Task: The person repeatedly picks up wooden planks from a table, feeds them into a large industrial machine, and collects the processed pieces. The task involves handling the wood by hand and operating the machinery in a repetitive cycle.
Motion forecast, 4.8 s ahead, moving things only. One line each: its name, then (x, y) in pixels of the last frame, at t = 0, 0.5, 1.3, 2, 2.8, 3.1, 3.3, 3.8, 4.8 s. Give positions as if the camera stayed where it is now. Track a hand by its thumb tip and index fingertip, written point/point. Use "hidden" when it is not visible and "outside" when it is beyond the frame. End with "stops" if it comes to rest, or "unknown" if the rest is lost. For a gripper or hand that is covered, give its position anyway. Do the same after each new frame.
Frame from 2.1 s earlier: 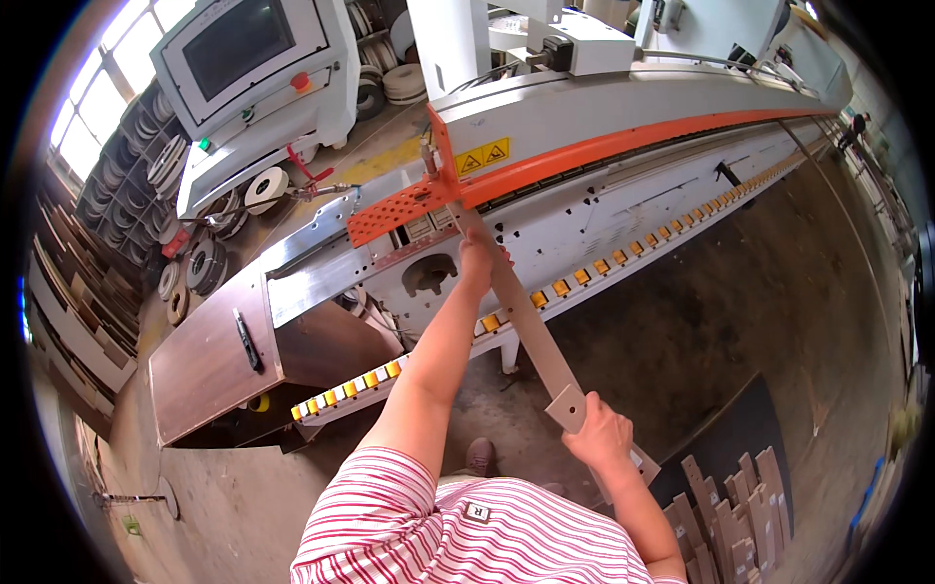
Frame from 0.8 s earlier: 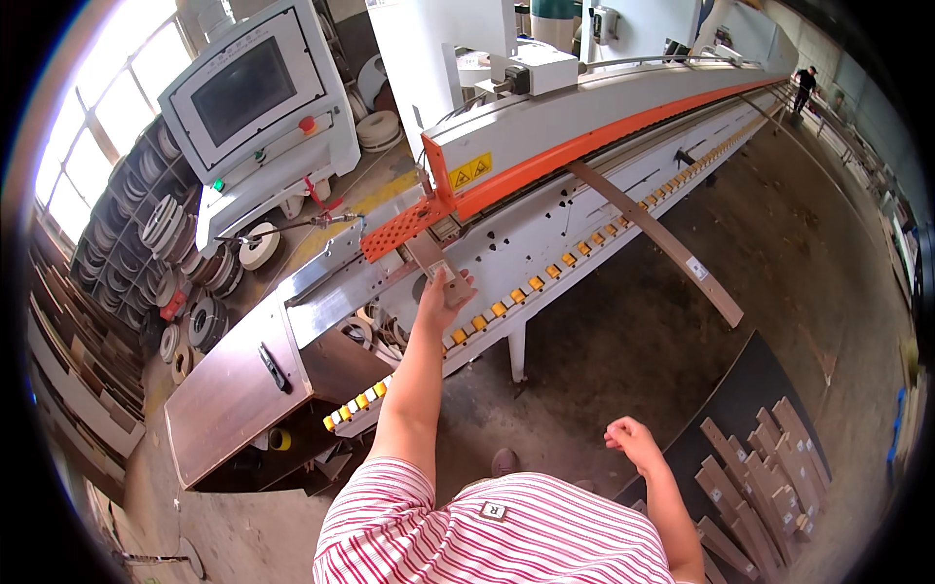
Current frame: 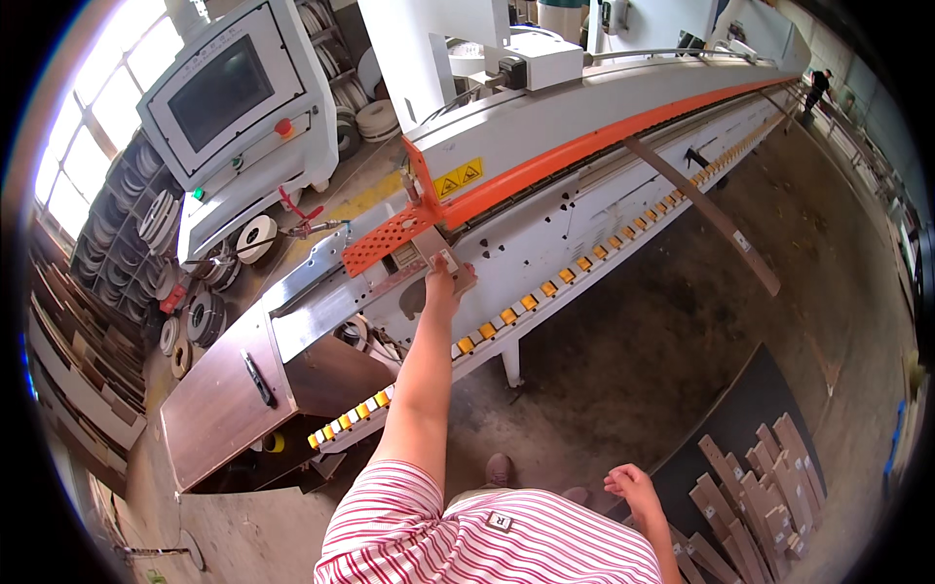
short wooden plank with label: (444, 258) (462, 226) hidden hidden (704, 140) stops
long wooden plank with small holes: hidden (659, 568) (659, 568) (661, 560) (644, 397) (549, 373) (525, 385) (492, 354) (555, 325)
drilled wooden plank with label: hidden (694, 552) (679, 561) (680, 554) (635, 433) (581, 417) (597, 453) (545, 415) (600, 374)
left hand: (436, 254)/(453, 258) (495, 217)/(500, 216) (467, 480)/(466, 478) (547, 491)/(537, 487) (663, 426)/(663, 397) (502, 293)/(546, 304) (437, 280)/(475, 286) (438, 267)/(448, 271) (476, 229)/(484, 242)
right hand: (615, 473)/(610, 474) (607, 547)/(605, 551) (656, 542)/(664, 534) (634, 536)/(645, 524) (621, 514)/(648, 481) (589, 513)/(618, 483) (611, 533)/(636, 504) (571, 496)/(593, 467) (632, 444)/(650, 412)

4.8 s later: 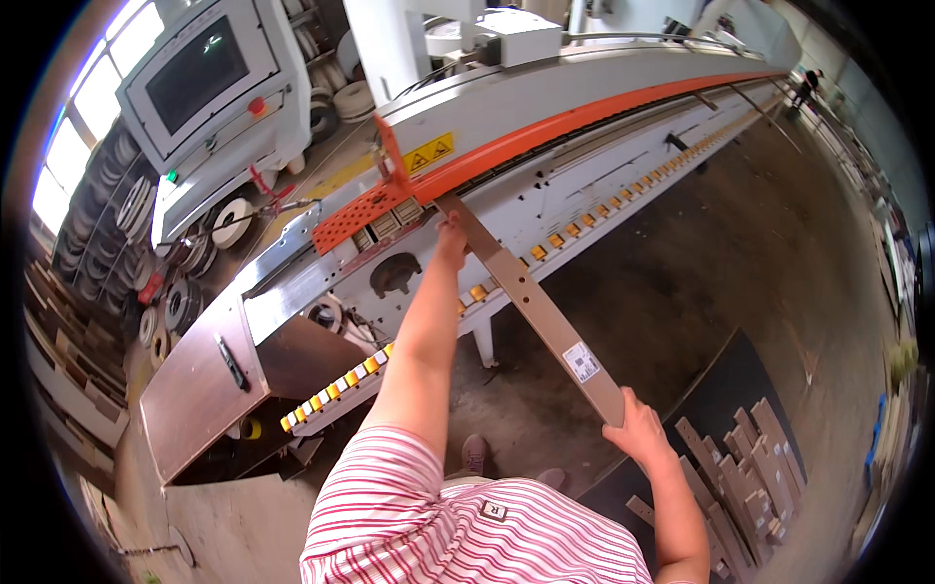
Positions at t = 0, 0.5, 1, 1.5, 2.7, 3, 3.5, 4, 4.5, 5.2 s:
long wooden plank with small holes: (529, 304) (767, 126) stops
drilled wooden plank with label: (576, 355) (491, 365) (448, 354) (455, 341) (773, 144) stops
drilled wooden plank with label: (664, 526) (664, 526) (664, 526) (664, 526) (664, 526) (664, 526) (664, 526) (657, 506) (642, 424) (441, 354)
wooden plank with end label: (698, 547) (698, 547) (698, 547) (698, 547) (698, 547) (698, 547) (697, 548) (687, 537) (641, 460) (517, 419)
left hand: (449, 207)/(457, 221) (462, 302)/(484, 304) (402, 246)/(416, 250) (399, 239)/(415, 248) (500, 392)/(508, 372) (453, 455)/(456, 443) (515, 481)/(510, 477) (541, 478)/(535, 476) (595, 415)/(593, 414) (399, 254)/(424, 259)
right hand: (609, 427)/(627, 393) (541, 431)/(561, 401) (539, 465)/(559, 445) (541, 461)/(562, 440) (579, 523)/(589, 510) (617, 538)/(623, 533) (664, 529)/(666, 525) (641, 515)/(650, 503) (590, 475)/(604, 445) (555, 498)/(578, 471)

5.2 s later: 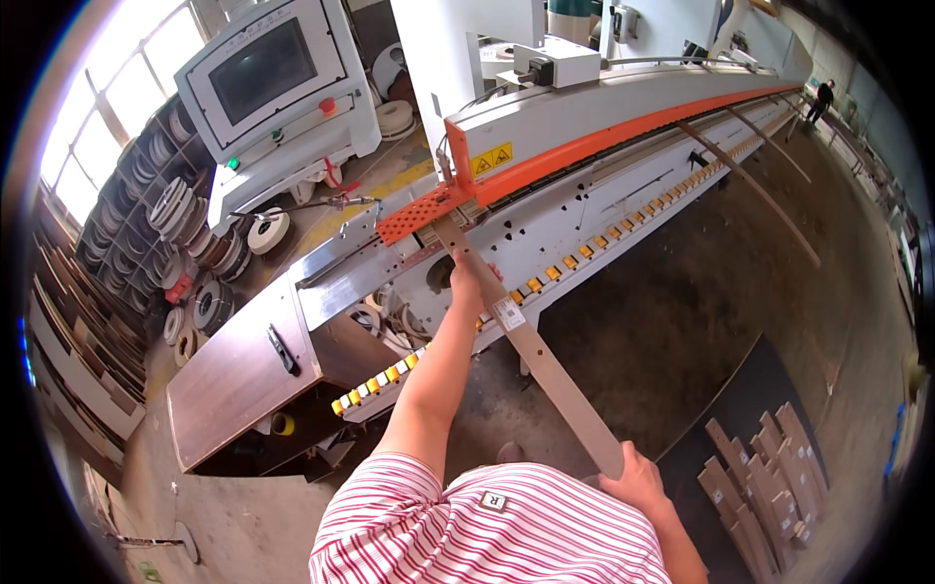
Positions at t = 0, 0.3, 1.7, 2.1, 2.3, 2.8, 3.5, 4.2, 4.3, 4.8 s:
drilled wooden plank with label: (514, 321) (504, 297) (661, 256) stops
wooden plank with end label: (567, 401) (556, 376) (615, 386) (530, 345) (519, 321) (511, 311) (553, 291) (623, 251) stops
left hand: (457, 251)/(479, 258) (465, 247)/(475, 254) (609, 339)/(592, 323) (474, 264)/(483, 266) (475, 255)/(482, 259) (463, 243)/(474, 251) (494, 220)/(511, 230) (547, 371)/(548, 354) (527, 411)/(530, 396) (566, 461)/(556, 456)
right hand: (602, 478)/(623, 451) (583, 445)/(603, 418) (614, 407)/(607, 401) (594, 446)/(609, 422) (571, 422)/(591, 385) (558, 399)/(572, 355) (603, 362)/(614, 318) (631, 537)/(641, 534) (644, 536)/(653, 534) (729, 512)/(732, 506)

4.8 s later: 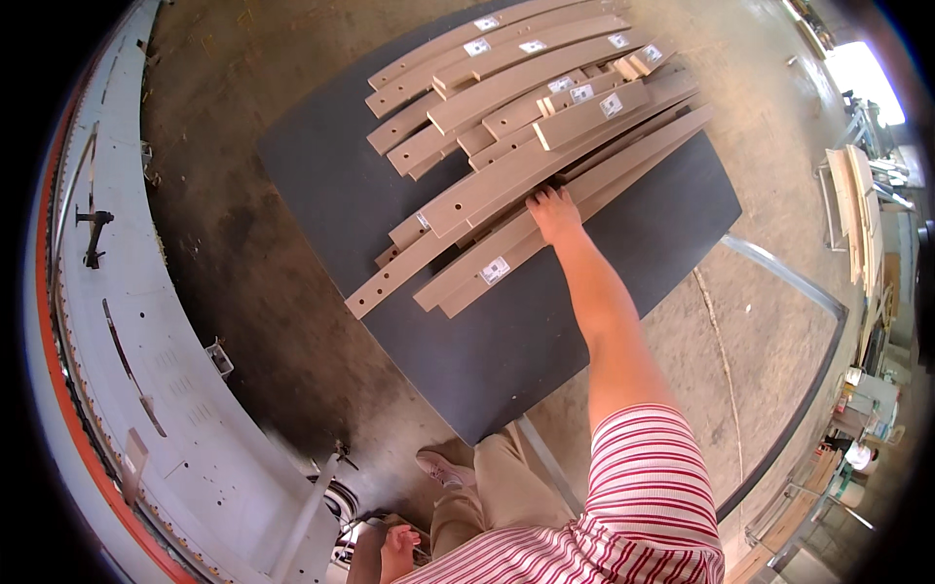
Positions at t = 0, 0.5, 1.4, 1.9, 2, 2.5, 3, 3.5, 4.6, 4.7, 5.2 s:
long wooden plank with small holes: hidden hidden hidden hidden hidden hidden (514, 322) (386, 428) outside outside outside
wooden plank with one hole: hidden (614, 155) (614, 155) (614, 155) (614, 155) (609, 162) (533, 306) (434, 410) outside outside outside
bunch of long wooden planks: (562, 209) (591, 247) (591, 268) (551, 298) (544, 299) (515, 329) stops
left hand: (405, 532)/(404, 527) (414, 512)/(414, 511) (484, 338)/(477, 320) (444, 402)/(434, 386) (431, 407)/(422, 389) (415, 490)/(412, 485) (421, 507)/(418, 500) (395, 522)/(403, 503) outside stops
right hand: (540, 215)/(533, 203) (574, 282)/(554, 263) (567, 265)/(620, 269) (474, 356)/(527, 354) (486, 359)/(530, 341) (560, 204)/(552, 191) (544, 309)/(525, 301) (471, 406)/(443, 376) outside outside outside

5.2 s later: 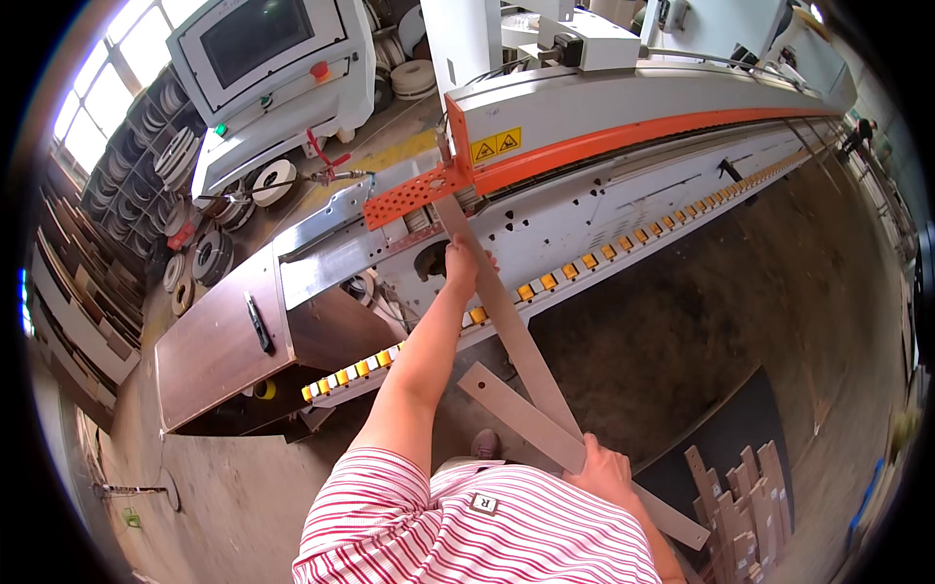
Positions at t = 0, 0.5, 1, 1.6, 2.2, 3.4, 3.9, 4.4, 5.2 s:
long wooden plank with small holes: (508, 321) (571, 300) (656, 312) (656, 312) (656, 312) hidden hidden hidden hidden
wooden plank with one hole: (577, 456) (635, 416) (578, 388) (509, 349) (515, 332) (783, 203) stops
long wooden plank with label: hidden hidden hidden hidden hidden hidden hidden (665, 526) (603, 406)
plain wooden plank: hidden hidden hidden hidden hidden (662, 559) (658, 558) (651, 539) (617, 529)
left hand: (459, 233)/(472, 243) (510, 206)/(520, 217) (558, 334)/(564, 337) (459, 235)/(469, 241) (457, 228)/(471, 240) (446, 466)/(447, 456) (493, 472)/(491, 468) (499, 469)/(494, 465) (592, 355)/(599, 363)
right hand: (570, 474)/(590, 442) (622, 432)/(648, 400) (582, 430)/(607, 404) (541, 441)/(569, 422) (548, 432)/(573, 414) (630, 527)/(637, 523) (624, 534)/(628, 527) (639, 523)/(650, 515) (597, 531)/(610, 498)

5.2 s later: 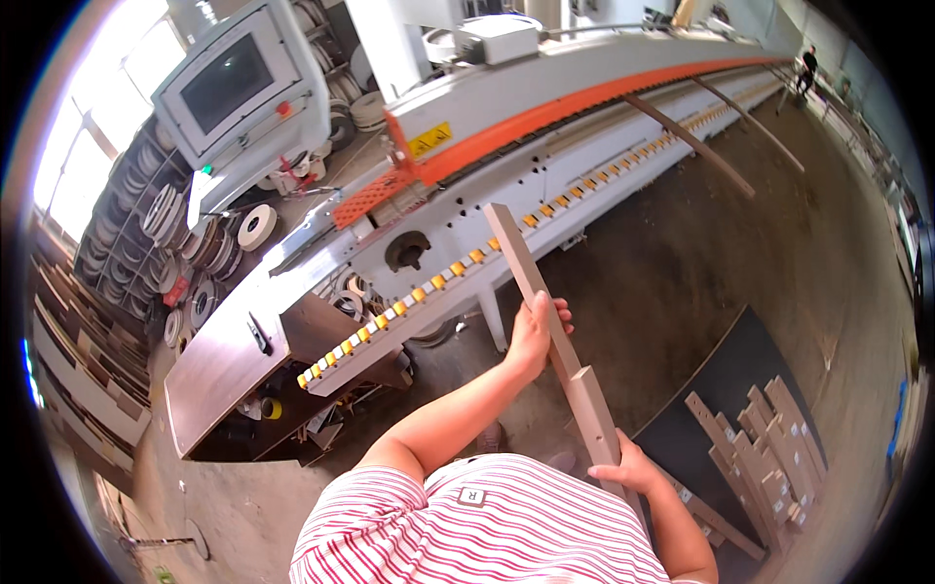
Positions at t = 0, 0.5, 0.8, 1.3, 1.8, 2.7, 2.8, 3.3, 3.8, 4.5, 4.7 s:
long wooden plank with label: (548, 321) (472, 311) (464, 298) (461, 278) (522, 252) (623, 220) (623, 220) (623, 220) (623, 220) (623, 220) hidden
plain wooden plank: (614, 467) (625, 465) (603, 449) (609, 429) (652, 395) (497, 320) (493, 310) (471, 288) (464, 286) (535, 282) (571, 284)
left hand: (539, 291)/(552, 301) (426, 234)/(443, 237) (417, 223)/(433, 227) (413, 216)/(434, 225) (459, 189)/(469, 200) (423, 237)/(438, 239) (429, 233)/(442, 235) (420, 223)/(431, 229) (412, 219)/(430, 228) (456, 189)/(466, 194) (472, 207)/(470, 205)
right hand: (591, 470)/(600, 438) (564, 451)/(584, 421) (542, 429)/(561, 402) (555, 415)/(571, 390) (604, 373)/(619, 336) (565, 432)/(587, 410) (553, 422)/(578, 403) (519, 381)/(545, 364) (514, 377)/(537, 360) (560, 335)/(575, 310) (556, 419)/(563, 404)

